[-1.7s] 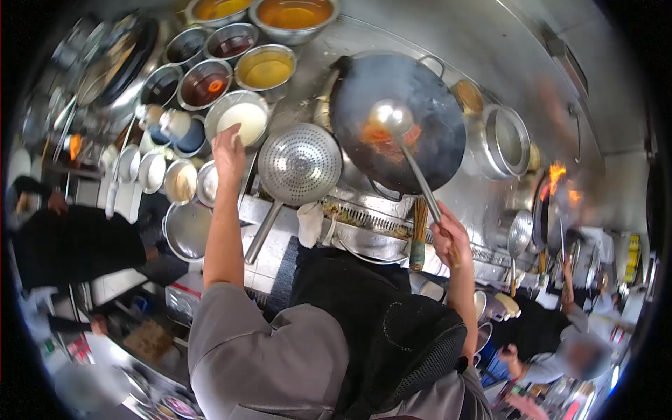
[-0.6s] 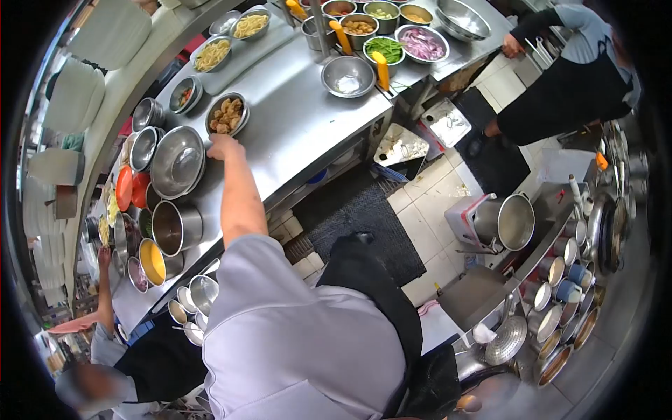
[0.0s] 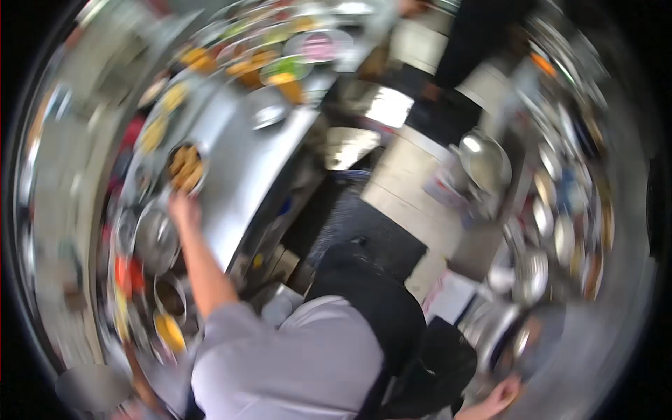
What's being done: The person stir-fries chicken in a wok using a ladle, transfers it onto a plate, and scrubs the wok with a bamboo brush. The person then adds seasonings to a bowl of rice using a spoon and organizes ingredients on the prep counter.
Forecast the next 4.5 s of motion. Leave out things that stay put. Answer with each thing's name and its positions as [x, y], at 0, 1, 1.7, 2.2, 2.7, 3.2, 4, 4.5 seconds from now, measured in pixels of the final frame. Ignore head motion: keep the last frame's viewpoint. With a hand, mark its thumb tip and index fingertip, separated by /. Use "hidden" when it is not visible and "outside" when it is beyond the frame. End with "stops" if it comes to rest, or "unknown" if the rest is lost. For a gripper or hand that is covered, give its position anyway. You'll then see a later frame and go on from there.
long steel ladle: hidden [501, 388] [515, 373] [506, 370] [498, 399] [513, 388] [510, 398] [522, 355]
small steel bowl: [186, 168] [556, 370] [552, 278] [282, 111] [333, 151] hidden hidden hidden
white cloth: [501, 279] [501, 279] [501, 279] [501, 279] [501, 279] [496, 280] [512, 336] [505, 331]
batch of chicken pieces: [186, 168] [531, 351] [516, 347] [516, 347] [532, 356] [535, 356] [538, 360] [546, 341]
left hand: [182, 185]/[180, 181] [548, 338]/[551, 338] [519, 254]/[521, 244] [272, 111]/[276, 117] [464, 278]/[464, 272] [498, 285]/[505, 270] [524, 335]/[516, 340] [514, 337]/[512, 334]
right hand: [508, 379]/[515, 375] [455, 417]/[473, 411] [487, 381]/[495, 381] [473, 405]/[489, 397] outside [491, 392]/[495, 392] outside [488, 379]/[500, 378]

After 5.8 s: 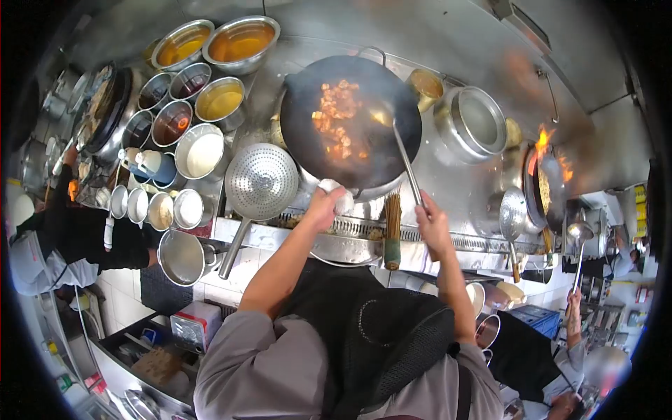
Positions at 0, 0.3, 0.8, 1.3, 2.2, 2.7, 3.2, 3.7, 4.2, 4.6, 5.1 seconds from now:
long steel ladle: [402, 150] [376, 141] [432, 163] [403, 193] [404, 186] [426, 180] [364, 158] [436, 171] [411, 164] [403, 193] [404, 201]
black wok: [352, 122] [351, 122] [351, 127] [348, 154] [354, 157] [351, 125] [352, 122] [353, 124] [354, 129] [358, 153] [356, 156]
white cloth: [338, 195] [339, 196] [352, 201] [348, 250] [357, 234] [347, 201] [346, 197] [346, 197] [356, 204] [359, 232] [357, 231]
batch of chicken pieces: [337, 118] [343, 123] [367, 154] [369, 132] [364, 146] [357, 137] [355, 140] [363, 144] [346, 139] [367, 148] [364, 156]
left hand: [343, 186]/[341, 178] [342, 184]/[341, 180] [354, 190]/[354, 186] [350, 237]/[350, 235] [357, 220]/[358, 220] [348, 188]/[346, 186] [347, 187]/[342, 183] [347, 185]/[345, 186] [356, 189]/[356, 187] [360, 217]/[363, 217] [358, 215]/[359, 214]
right hand: [418, 206]/[422, 190] [389, 182]/[392, 166] [452, 244]/[456, 225] [444, 242]/[441, 223] [453, 224]/[448, 205] [444, 251]/[450, 232] [407, 200]/[405, 183] [485, 218]/[480, 201] [437, 231]/[438, 214] [453, 235]/[449, 219] [458, 239]/[451, 221]

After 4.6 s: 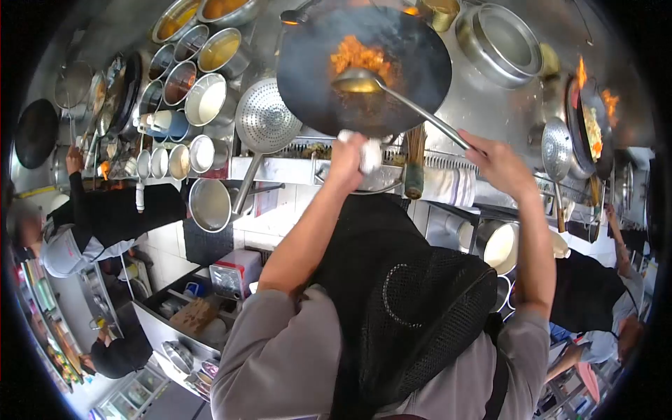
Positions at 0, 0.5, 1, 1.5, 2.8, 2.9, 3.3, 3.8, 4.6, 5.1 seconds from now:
long steel ladle: [403, 100] [402, 107] [400, 101] [406, 93] [238, 1] outside [379, 43] [409, 115] [401, 115] [417, 156]
black wok: [363, 72] [362, 75] [360, 73] [363, 74] [345, 41] [346, 41] [357, 48] [357, 77] [355, 86] [356, 107]
white cloth: [365, 152] [361, 150] [365, 146] [365, 148] [356, 113] [355, 112] [369, 123] [367, 143] [366, 166] [355, 178]
batch of chicken pieces: [360, 59] [355, 67] [356, 63] [354, 54] [338, 50] [338, 50] [353, 59] [347, 77] [356, 73] [351, 104]
left hand: [364, 135]/[368, 135] [358, 131]/[362, 131] [361, 128]/[366, 128] [361, 128]/[367, 132] [357, 101]/[343, 107] [358, 102]/[344, 109] [367, 118]/[361, 115] [363, 121]/[367, 124] [362, 147]/[363, 147] [353, 150]/[360, 153]
right hand: [472, 150]/[465, 130] [478, 155]/[466, 131] [471, 151]/[461, 126] [473, 142]/[463, 119] [265, 4]/outside [268, 6]/outside [434, 124]/[433, 100] [480, 166]/[470, 145] [467, 177]/[462, 152] [520, 224]/[510, 194]

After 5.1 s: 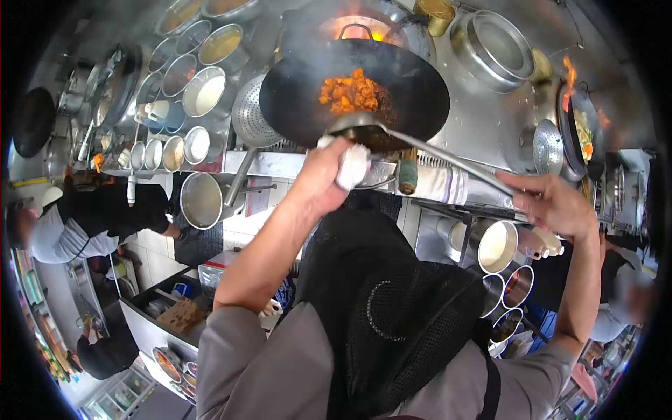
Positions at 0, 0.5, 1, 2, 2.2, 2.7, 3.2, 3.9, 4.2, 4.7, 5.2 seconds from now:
long steel ladle: [414, 142] [418, 90] outside [350, 87] [364, 104] [363, 57] [380, 107] [349, 61] [363, 87] [357, 107] [260, 267]
black wok: [355, 94] [358, 83] [338, 32] [336, 72] [338, 51] [343, 59] [347, 72] [350, 61] [355, 76] [350, 47] [350, 47]
white cloth: [352, 164] [359, 163] [352, 150] [309, 141] [299, 149] [313, 140] [322, 139] [317, 152] [327, 153] [341, 108] [307, 282]
batch of chicken pieces: [350, 93] [351, 62] [321, 7] [333, 51] [349, 73] [343, 5] [355, 60] [317, 9] [341, 34] [329, 57] [225, 291]
left hand: [351, 136]/[357, 139] [358, 142]/[363, 144] [348, 126]/[339, 116] [311, 123]/[312, 124] [302, 137]/[289, 120] [312, 122]/[310, 117] [324, 117]/[326, 120] [326, 149]/[310, 133] [331, 137]/[335, 137] [330, 88]/[328, 101] [292, 280]/[292, 282]
right hand: [517, 205]/[505, 179] [453, 194]/[456, 168] [442, 108]/[456, 76] [391, 139]/[384, 131] [402, 136]/[399, 135] [405, 149]/[397, 123] [425, 181]/[418, 154] [419, 159]/[398, 125] [423, 187]/[409, 150] [415, 192]/[408, 160] [324, 244]/[302, 228]

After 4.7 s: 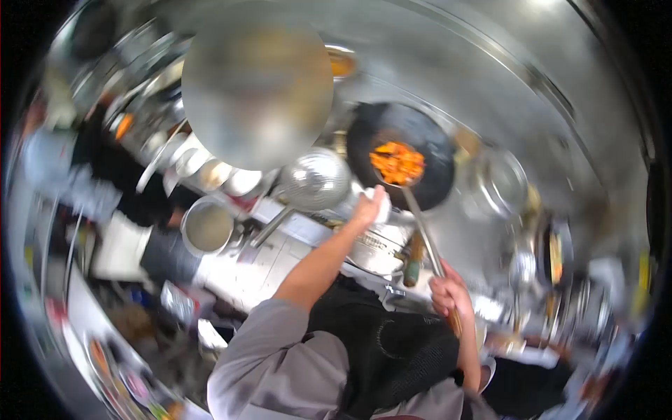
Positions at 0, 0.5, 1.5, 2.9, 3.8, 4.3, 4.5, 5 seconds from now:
long steel ladle: [415, 210] [275, 310] outside outside [303, 279] [482, 163] [488, 156] [500, 175]
white cloth: [378, 204] [295, 342] outside outside [303, 346] [319, 251] [319, 234] [321, 228]
batch of chicken pieces: [397, 163] [224, 322] outside outside outside hidden hidden hidden
left hand: [379, 185]/[366, 194] [286, 334]/[278, 337] outside outside [302, 341]/[294, 334] [326, 248]/[310, 237] [322, 240]/[311, 223] [322, 234]/[314, 213]
right hand: [440, 277]/[435, 256] [353, 304]/[330, 288] outside outside [372, 327]/[355, 298] [479, 182]/[486, 171] [480, 156]/[480, 158] [497, 208]/[507, 199]

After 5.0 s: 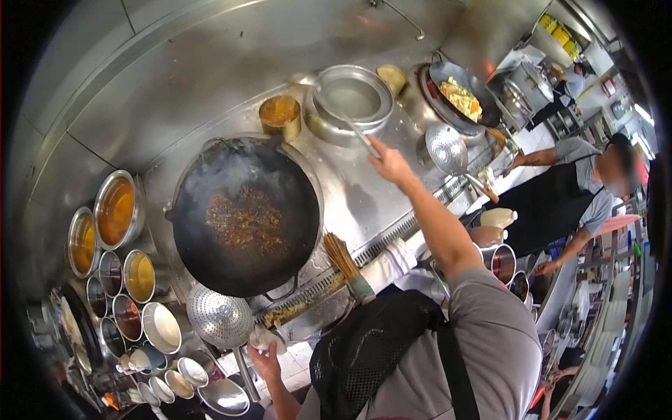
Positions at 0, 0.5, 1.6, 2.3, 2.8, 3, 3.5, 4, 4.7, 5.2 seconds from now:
long steel ladle: [341, 118] [397, 132] [396, 127] [338, 123] [351, 112] [381, 107] [400, 124] [339, 195] [298, 231] [387, 114]
perforated steel strainer: [220, 315] [220, 315] [220, 315] [220, 315] [220, 315] [220, 315] [221, 324] [220, 265] [214, 208] [199, 319]
left hand: [273, 341]/[251, 335] [250, 265]/[236, 257] [232, 238]/[228, 233] [267, 226]/[261, 224] [302, 272]/[296, 273] [261, 309]/[248, 309] [273, 376]/[273, 375] [276, 344]/[275, 348] [264, 301]/[237, 296] [265, 366]/[261, 369]
right hand: [371, 154]/[372, 132] [406, 144]/[415, 152] [415, 138]/[416, 141] [366, 155]/[360, 130] [383, 146]/[378, 126] [403, 142]/[400, 125] [416, 131]/[415, 133] [387, 207]/[377, 206] [350, 259]/[329, 238] [392, 143]/[395, 129]

